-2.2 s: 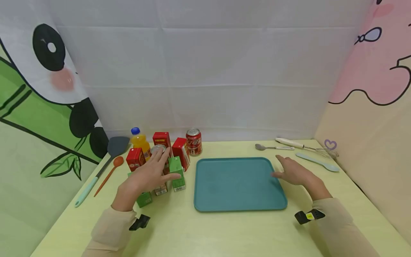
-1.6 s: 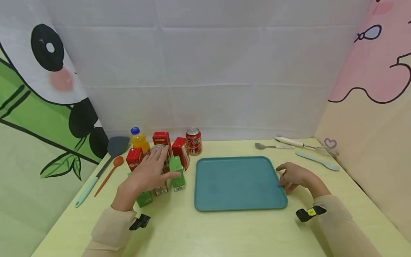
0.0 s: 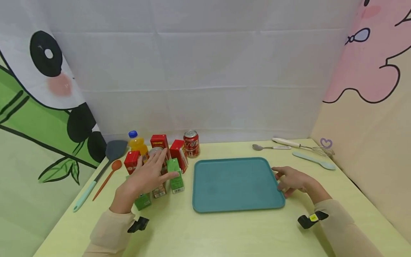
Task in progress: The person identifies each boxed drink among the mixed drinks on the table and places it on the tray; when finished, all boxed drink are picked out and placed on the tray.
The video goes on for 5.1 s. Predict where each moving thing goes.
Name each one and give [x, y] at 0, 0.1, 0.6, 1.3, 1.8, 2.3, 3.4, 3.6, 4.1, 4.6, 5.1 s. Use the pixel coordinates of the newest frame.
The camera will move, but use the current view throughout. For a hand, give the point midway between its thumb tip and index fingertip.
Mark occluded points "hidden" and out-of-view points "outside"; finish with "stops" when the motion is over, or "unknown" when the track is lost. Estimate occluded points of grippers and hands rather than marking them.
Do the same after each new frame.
red drink carton: [132, 161] [132, 161] [132, 161] [132, 161] [132, 161] [132, 161] [134, 164] [131, 163] [111, 158] [113, 151] [141, 152]
left hand: [167, 161] [167, 161] [166, 160] [127, 174] [122, 175] [124, 159] [128, 169] [125, 166] [106, 158] [108, 152] [136, 151]

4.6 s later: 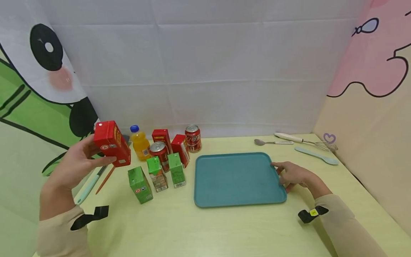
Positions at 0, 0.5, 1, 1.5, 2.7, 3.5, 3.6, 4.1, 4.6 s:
red drink carton: [113, 143] [140, 144] [179, 146] [197, 154] [246, 160] [250, 155] [251, 154] [253, 150] [253, 149]
left hand: [109, 145] [137, 144] [173, 148] [190, 154] [238, 160] [243, 155] [243, 154] [244, 150] [244, 149]

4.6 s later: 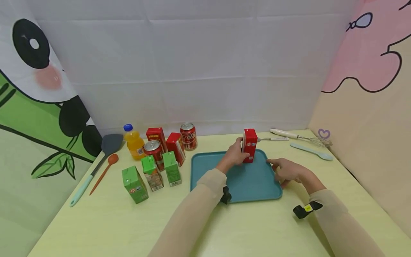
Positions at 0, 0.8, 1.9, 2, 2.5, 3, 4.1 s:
red drink carton: [176, 148] [176, 148] [176, 148] [176, 148] [176, 148] [177, 148] [203, 147]
left hand: [240, 146] [239, 147] [191, 149] [182, 144] [170, 138] [172, 135] [198, 138]

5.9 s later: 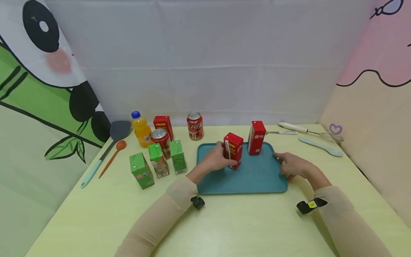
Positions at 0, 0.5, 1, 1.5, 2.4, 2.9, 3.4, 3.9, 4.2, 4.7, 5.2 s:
red drink carton: [233, 151] [236, 149] [240, 142] [241, 139] stops
green drink carton: [178, 157] [178, 157] [178, 157] [178, 157] [178, 157] [178, 157] [178, 157] [178, 157] [178, 157] [182, 157] [186, 150]
left hand: [226, 152] [229, 153] [232, 146] [233, 144] [231, 144] [225, 152] [184, 144] [178, 146] [177, 148] [179, 145] [184, 140]

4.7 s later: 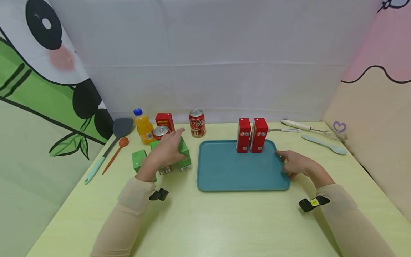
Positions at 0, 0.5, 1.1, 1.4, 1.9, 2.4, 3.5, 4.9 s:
green drink carton: [184, 154] [188, 147] [209, 162] [212, 162] [211, 161] [219, 160] [264, 157] [263, 154]
left hand: [181, 143] [186, 137] [206, 153] [208, 155] [207, 165] [213, 165] [256, 161] [254, 160]

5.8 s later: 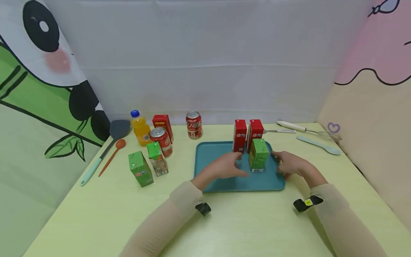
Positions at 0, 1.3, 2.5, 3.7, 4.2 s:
green and orange juice carton: [157, 158] [157, 158] [160, 159] [205, 159] [208, 160]
left hand: [240, 164] [158, 148] [154, 153] [198, 150] [201, 150]

